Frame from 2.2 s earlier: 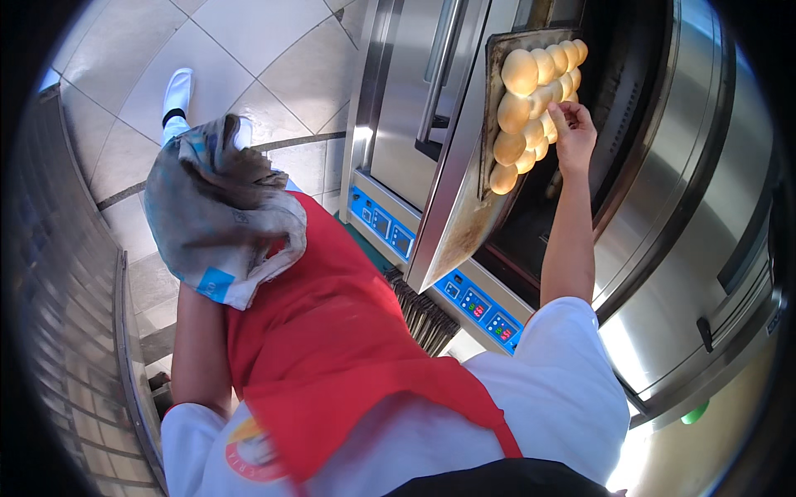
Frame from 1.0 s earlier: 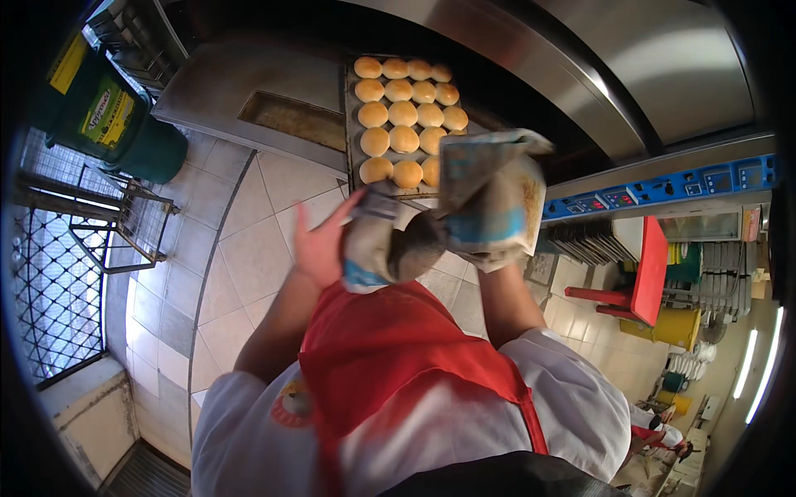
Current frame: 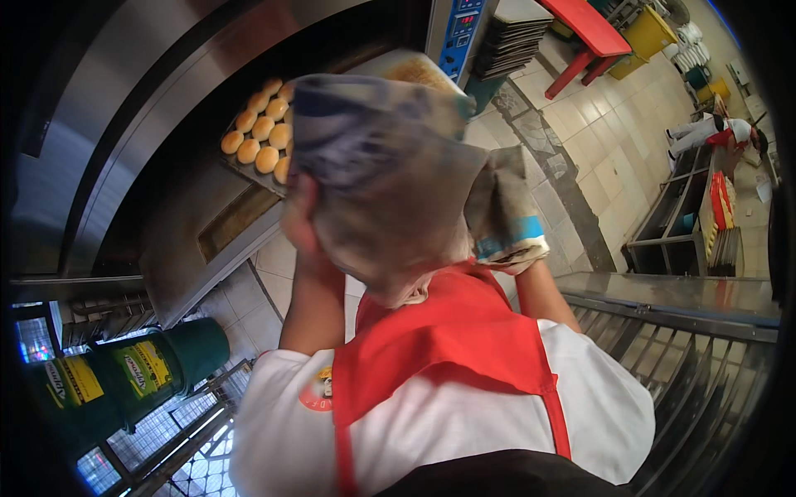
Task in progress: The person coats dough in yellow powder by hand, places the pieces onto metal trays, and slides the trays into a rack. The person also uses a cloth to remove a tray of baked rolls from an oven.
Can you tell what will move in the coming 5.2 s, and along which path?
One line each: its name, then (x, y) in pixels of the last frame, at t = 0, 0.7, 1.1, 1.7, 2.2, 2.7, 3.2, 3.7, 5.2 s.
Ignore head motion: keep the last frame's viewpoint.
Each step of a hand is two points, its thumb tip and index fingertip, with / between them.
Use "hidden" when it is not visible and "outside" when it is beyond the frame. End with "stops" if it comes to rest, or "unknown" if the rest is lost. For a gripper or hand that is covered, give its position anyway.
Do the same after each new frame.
grey cloth mitt with light blue stripe: (507, 211) (573, 135) (601, 107) (599, 15) (500, 1) outside outside (487, 126) (381, 189)
grey cloth mitt with dark blue lettering: (379, 180) (470, 169) (538, 78) (521, 12) stops
tray of baked rolls: (264, 134) (264, 134) (264, 134) (264, 134) (264, 134) (264, 134) (264, 134) (264, 134) (349, 125)
left hand: (310, 179)/(341, 137) (466, 144)/(467, 138) (540, 61)/(540, 55) (517, 21)/(503, 19) (503, 162)/(495, 166) (458, 296)/(457, 299) (467, 207)/(456, 211) (460, 127)/(457, 104) (355, 194)/(356, 181)
right hand: (495, 176)/(487, 167) (565, 103)/(560, 113) (596, 86)/(596, 89) outside (515, 1)/outside outside outside (463, 72)/(451, 74) (533, 129)/(533, 126)

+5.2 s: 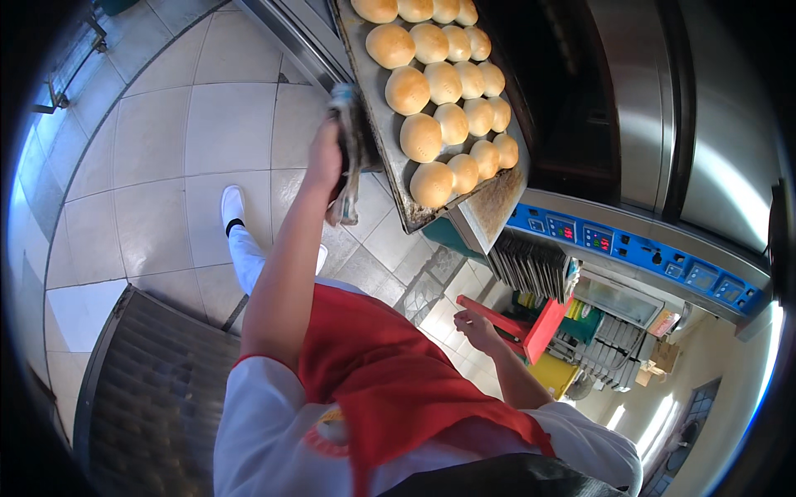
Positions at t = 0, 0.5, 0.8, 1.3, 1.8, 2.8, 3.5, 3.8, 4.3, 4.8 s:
grey cloth mitt with light blue stripe: (345, 155) (355, 194) (362, 154) (386, 173) (386, 147) (115, 230) (265, 136) outside (570, 308) hidden
tray of baked rolls: (438, 99) (439, 103) (436, 98) (462, 95) (455, 89) hidden hidden hidden hidden hidden
steel oven door: (417, 137) (417, 137) (417, 137) (417, 137) (417, 137) (417, 137) (314, 107) (479, 94) (594, 319) hidden
left hand: (332, 118)/(351, 115) (325, 159)/(347, 146) (364, 122)/(367, 111) (399, 139)/(403, 130) (403, 110)/(402, 100) (174, 208)/(182, 212) (282, 127)/(298, 131) outside (579, 310)/(579, 296) (534, 349)/(529, 346)
right hand: (454, 323)/(455, 319) (448, 334)/(447, 330) (443, 336)/(441, 333) (396, 366)/(392, 365) (380, 361)/(376, 361) (414, 367)/(410, 364) (389, 403)/(391, 396) (395, 389)/(392, 383) (411, 409)/(407, 406) (487, 412)/(485, 411)

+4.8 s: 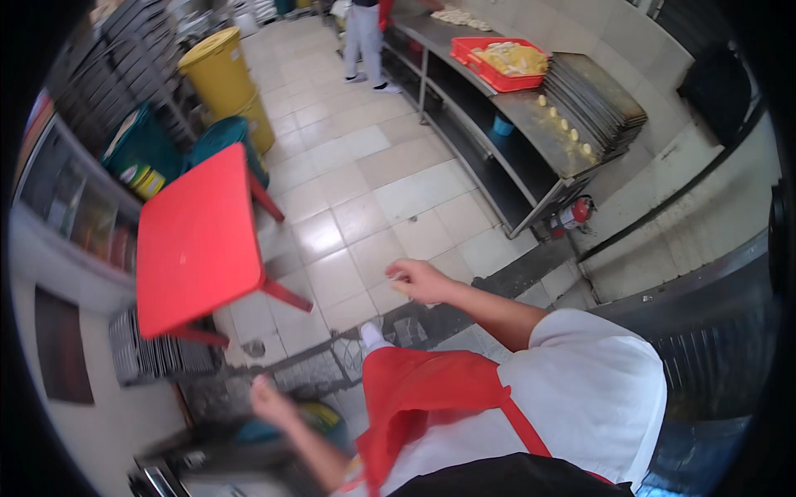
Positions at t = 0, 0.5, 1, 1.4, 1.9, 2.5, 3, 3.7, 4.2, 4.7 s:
left hand: (261, 381)/(266, 377) (350, 71)/(377, 71) (447, 30)/(449, 35) (480, 51)/(475, 61) (504, 34)/(506, 43) (485, 45)/(485, 53) (492, 45)/(492, 49) (480, 49)/(479, 52) (485, 57)/(487, 54) (461, 51)/(467, 51)
right hand: (394, 287)/(390, 275) (472, 164)/(479, 155) (494, 59)/(500, 58) (508, 81)/(506, 92) (523, 32)/(529, 42) (508, 79)/(511, 88) (507, 54)/(520, 61) (499, 72)/(504, 76) (503, 63)/(514, 69) (498, 59)/(502, 66)

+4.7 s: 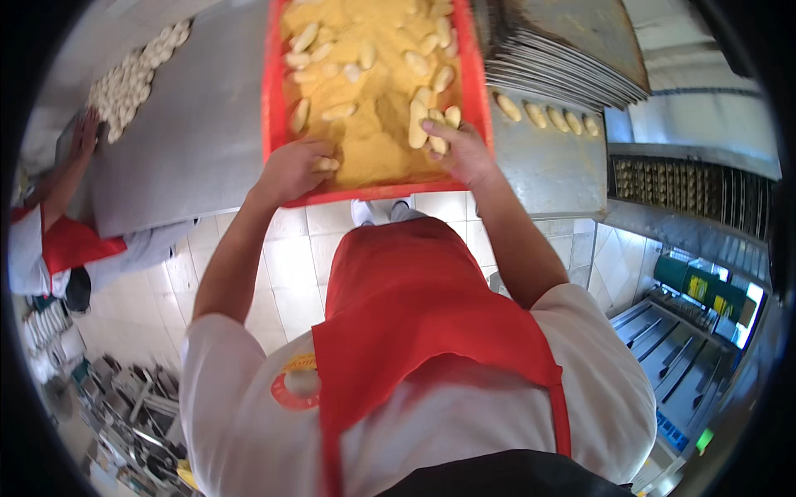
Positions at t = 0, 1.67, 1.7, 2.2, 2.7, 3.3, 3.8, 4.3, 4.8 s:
oval dough piece: hidden hidden hidden hidden hidden hidden hidden (314, 99) (443, 167)
oval dough piece: hidden hidden hidden hidden hidden hidden hidden (414, 36) (510, 110)
left hand: (328, 174)/(330, 157) (565, 151)/(566, 147) (565, 150)/(565, 145) (496, 127)/(493, 117) (318, 143)/(312, 126) (337, 57)/(323, 36) (365, 96)/(341, 82) (302, 92)/(309, 86) (447, 161)/(440, 156)
right hand: (427, 125)/(427, 116) (588, 153)/(590, 149) (588, 152)/(590, 148) (581, 152)/(583, 145) (455, 158)/(461, 123) (351, 61)/(349, 28) (430, 58)/(427, 64) (407, 49)/(415, 29) (487, 128)/(494, 111)

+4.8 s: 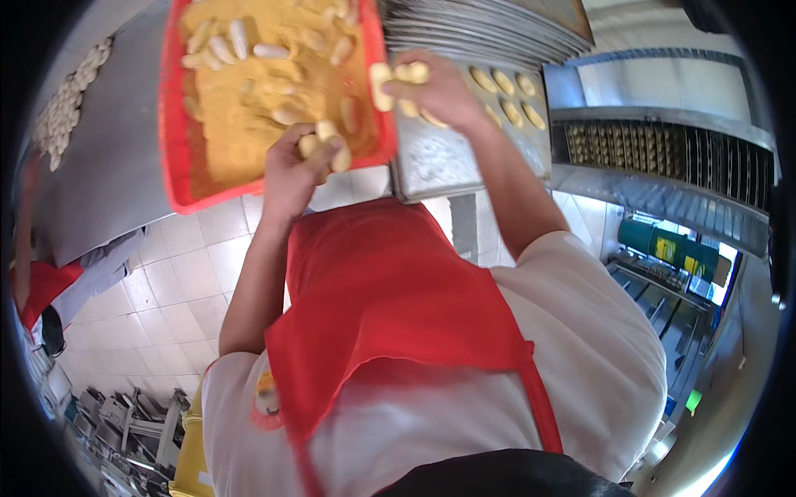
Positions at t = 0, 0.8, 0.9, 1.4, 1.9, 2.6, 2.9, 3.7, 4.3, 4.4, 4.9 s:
metal tray for coated dough: (470, 134) (470, 134) (470, 134) (470, 134) (470, 134) (470, 134) (470, 134) (471, 139) (468, 138) (466, 136) (493, 161)
metal rack cabinet door: (665, 207) (665, 207) (665, 207) (665, 207) (665, 207) (665, 207) (665, 207) (671, 244) (677, 276) stops
oval dough piece: (335, 147) (426, 166) (426, 166) (410, 166) (423, 167) (444, 169) (431, 166) (436, 194) stops
oval dough piece: hidden (435, 148) (434, 147) (441, 154) (456, 153) (462, 171) stops
oval dough piece: (382, 86) (499, 152) stops
oval dough piece: (413, 73) (516, 145) (516, 144) (538, 155) (541, 156) (530, 153) (528, 154) (533, 171) stops
left hand: (336, 140)/(331, 135) (492, 158)/(485, 144) (490, 158)/(482, 142) (414, 165)/(394, 162) (464, 162)/(458, 146) (429, 162)/(425, 148) (423, 160)/(414, 146) (397, 233)/(382, 217) (394, 216)/(375, 193) (387, 212)/(366, 197) (384, 224)/(378, 220)
right hand: (386, 96)/(399, 78) (508, 153)/(506, 142) (508, 151)/(507, 140) (533, 158)/(537, 148) (492, 165)/(493, 148) (531, 159)/(532, 149) (538, 158)/(541, 148) (562, 188)/(553, 189) (533, 180)/(539, 177) (534, 181)/(539, 179) (552, 208)/(550, 196)

